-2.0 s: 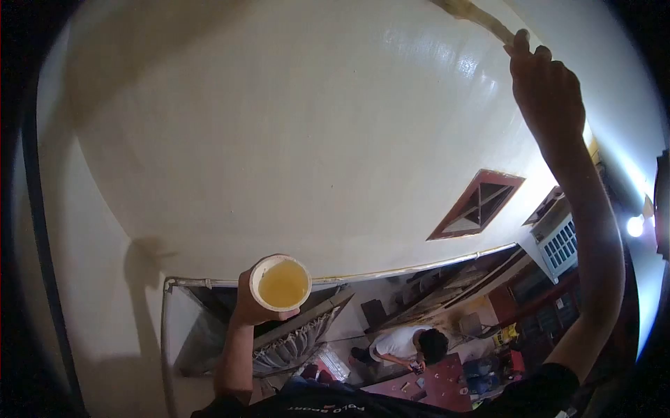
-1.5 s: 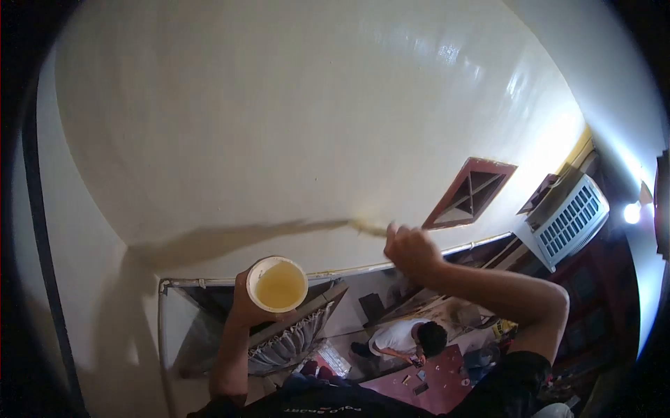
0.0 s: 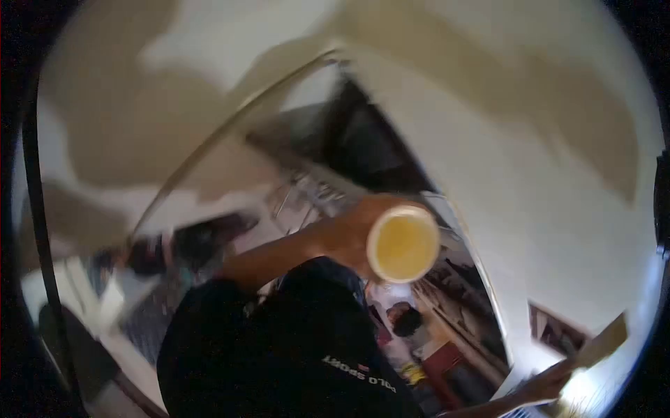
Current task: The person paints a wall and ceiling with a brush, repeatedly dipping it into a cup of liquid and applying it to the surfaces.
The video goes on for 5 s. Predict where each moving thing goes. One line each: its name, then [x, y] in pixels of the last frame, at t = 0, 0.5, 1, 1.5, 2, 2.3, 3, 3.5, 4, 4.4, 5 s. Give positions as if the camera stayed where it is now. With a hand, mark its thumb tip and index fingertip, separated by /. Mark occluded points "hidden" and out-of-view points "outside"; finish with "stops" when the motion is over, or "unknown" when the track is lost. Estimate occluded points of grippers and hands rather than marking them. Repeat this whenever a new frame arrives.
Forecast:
paint cup: [402, 243] [334, 258] [323, 274] [310, 270] [284, 263] [302, 247] [314, 208] [312, 201] [319, 214] [332, 230] [400, 262]
paintbrush: [597, 349] [422, 244] [410, 250] [402, 246] [388, 237] [397, 248] [370, 239] [329, 214] [325, 220] [347, 235] [413, 283]
left hand: [421, 276]/[448, 220] [348, 286]/[342, 246] [347, 302]/[333, 256] [338, 298]/[319, 255] [310, 297]/[289, 251] [319, 279]/[301, 223] [323, 230]/[317, 182] [321, 220]/[318, 178] [324, 229]/[327, 191] [333, 245]/[348, 212] [396, 279]/[420, 248]
right hand: [549, 338]/[553, 332] [430, 272]/[427, 281] [419, 273]/[419, 276] [410, 268]/[407, 263] [402, 260]/[400, 254] [406, 277]/[407, 273] [398, 260]/[401, 248] [346, 234]/[355, 237] [341, 241]/[347, 242] [357, 263]/[363, 264] [420, 314]/[428, 307]

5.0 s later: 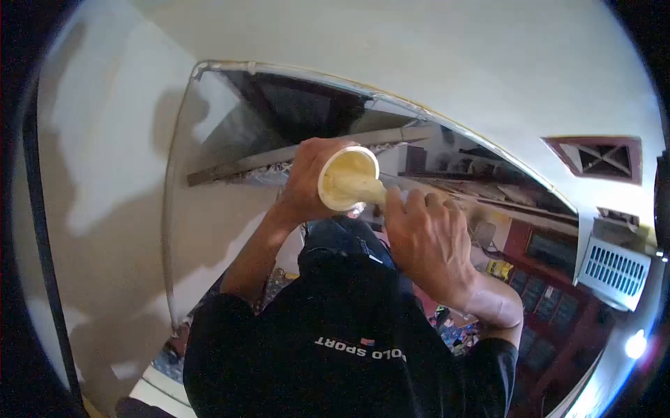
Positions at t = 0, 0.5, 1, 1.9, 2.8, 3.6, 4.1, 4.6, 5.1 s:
paint cup: [348, 178] [352, 189] [338, 184] [288, 142] [329, 110] [360, 99] [240, 61] [146, 21] [152, 53]
paintbrush: [366, 189] [368, 201] [349, 197] [353, 155] [354, 176] [419, 183] [329, 91] hidden hidden
left hand: [361, 196]/[354, 150] [366, 206]/[359, 161] [353, 200]/[342, 150] [321, 174]/[286, 102] [309, 192]/[320, 87] [368, 143]/[359, 89] [280, 108]/[248, 14] [174, 30]/outside [175, 60]/[153, 30]
right hand: [400, 215]/[403, 203] [401, 231]/[410, 231] [380, 222]/[382, 203] [395, 190]/[400, 188] [385, 223]/[381, 219] [446, 233]/[431, 231] [356, 139]/[357, 151] unknown

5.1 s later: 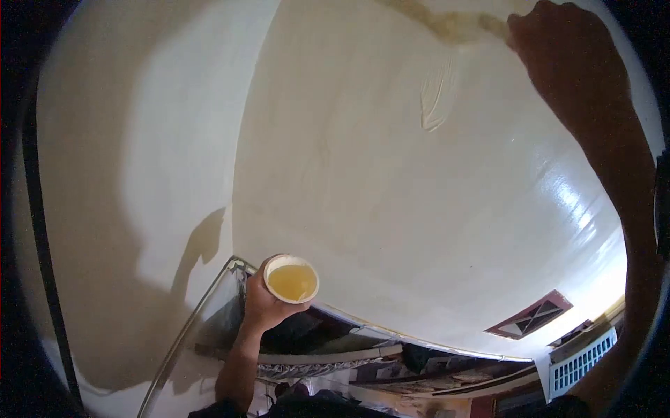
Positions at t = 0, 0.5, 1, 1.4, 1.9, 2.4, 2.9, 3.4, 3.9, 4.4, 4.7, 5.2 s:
paint cup: [291, 280] [288, 278] [261, 317] [354, 324] [371, 311] [312, 344] [295, 339] [277, 345] [278, 347] [281, 344] [285, 345] [273, 344]
paintbrush: [479, 25] [398, 181] [432, 168] [425, 170] [468, 117] [374, 229] [470, 179] [358, 272] [371, 265] [376, 254] [335, 278] [360, 204]
left hand: [313, 299]/[292, 262] [308, 304]/[288, 255] [375, 313]/[355, 264] [413, 304]/[401, 275] [375, 337]/[360, 298] [323, 370]/[316, 325] [307, 367]/[301, 321] [289, 368]/[282, 327] [288, 372]/[282, 329] [295, 371]/[285, 321] [298, 371]/[289, 320] [292, 369]/[278, 320]
right hand: [545, 76]/[549, 58] [451, 225]/[445, 195] [471, 193]/[474, 174] [450, 200]/[457, 177] [488, 170]/[494, 132] [410, 255]/[409, 236] [470, 247]/[465, 244] [348, 302]/[340, 301] [372, 280]/[364, 280] [368, 283]/[349, 286] [339, 298]/[322, 302] [366, 226]/[347, 233]

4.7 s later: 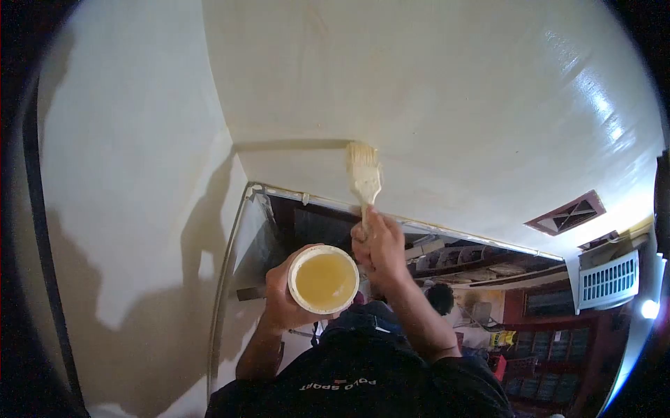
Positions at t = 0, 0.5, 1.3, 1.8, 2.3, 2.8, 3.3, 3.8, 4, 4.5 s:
paint cup: [322, 280] [308, 284] [280, 280] [265, 287] [302, 293] [295, 290] [310, 280] [339, 269] [356, 266] [355, 262]
paintbrush: [365, 180] [385, 74] [339, 149] outside [400, 96] outside outside hidden hidden [477, 32]
left hand: [344, 309]/[320, 248] [337, 309]/[308, 253] [305, 309]/[276, 251] [296, 309]/[257, 259] [325, 321]/[297, 263] [318, 320]/[290, 263] [336, 304]/[308, 249] [357, 297]/[339, 243] [372, 293]/[358, 238] [374, 290]/[358, 234]
right hand: [375, 205]/[355, 212] [401, 104]/[375, 119] [344, 171]/[326, 174] [469, 25]/[469, 29] [453, 158]/[445, 123] outside [489, 52]/[468, 2] unknown

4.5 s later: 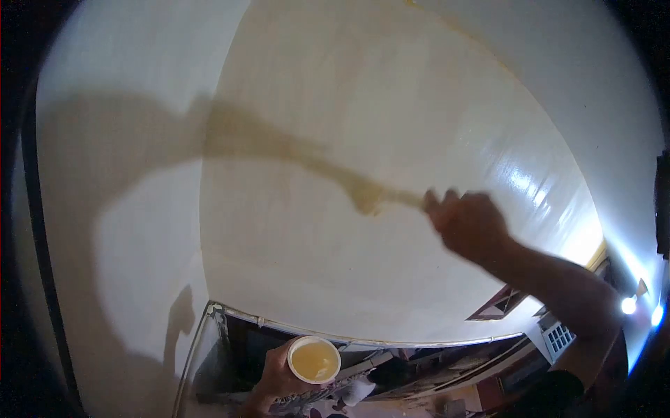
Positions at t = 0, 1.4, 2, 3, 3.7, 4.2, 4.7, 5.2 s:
paint cup: [313, 361] [300, 355] [301, 346] [289, 351] [279, 351] [237, 367] [254, 373] [245, 374]
paintbrush: [389, 196] [410, 7] [412, 2] outside [410, 4] [309, 58] [269, 221] [331, 103]
left hand: [331, 380]/[314, 341] [319, 375]/[302, 338] [322, 367]/[303, 327] [306, 370]/[284, 332] [292, 369]/[271, 331] [260, 385]/[232, 348] [273, 395]/[249, 353] [266, 393]/[240, 356]
right hand: [442, 215]/[437, 195] [450, 37]/[455, 40] [450, 25]/[457, 13] outside [426, 26]/[431, 21] [348, 109]/[342, 94] [306, 233]/[313, 231] [368, 164]/[366, 129]

